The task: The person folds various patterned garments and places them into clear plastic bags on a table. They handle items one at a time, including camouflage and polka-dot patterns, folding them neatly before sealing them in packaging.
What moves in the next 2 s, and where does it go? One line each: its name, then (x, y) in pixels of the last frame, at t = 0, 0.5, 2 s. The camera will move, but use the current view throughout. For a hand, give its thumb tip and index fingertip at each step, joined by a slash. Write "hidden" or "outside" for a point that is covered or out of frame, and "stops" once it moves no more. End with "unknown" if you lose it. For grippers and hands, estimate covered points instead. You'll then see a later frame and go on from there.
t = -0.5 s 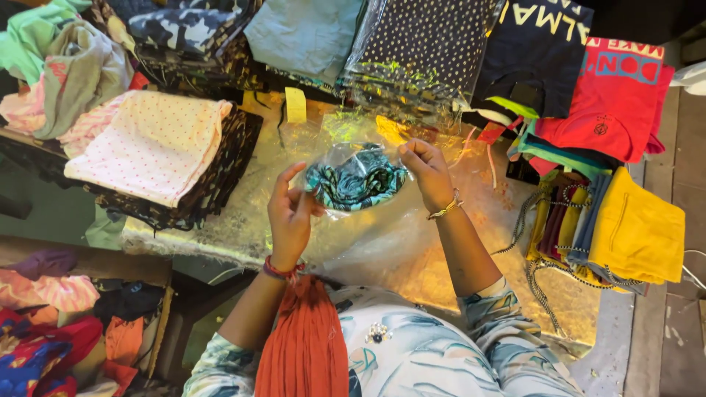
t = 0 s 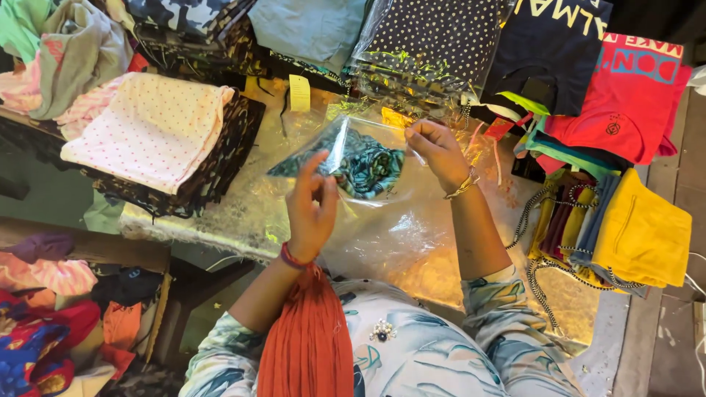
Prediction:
left hand: (327, 183)/(320, 158) (346, 211)/(346, 184) (312, 191)/(293, 166)
right hand: (411, 131)/(409, 142) (413, 141)/(417, 148) (410, 208)/(408, 202)

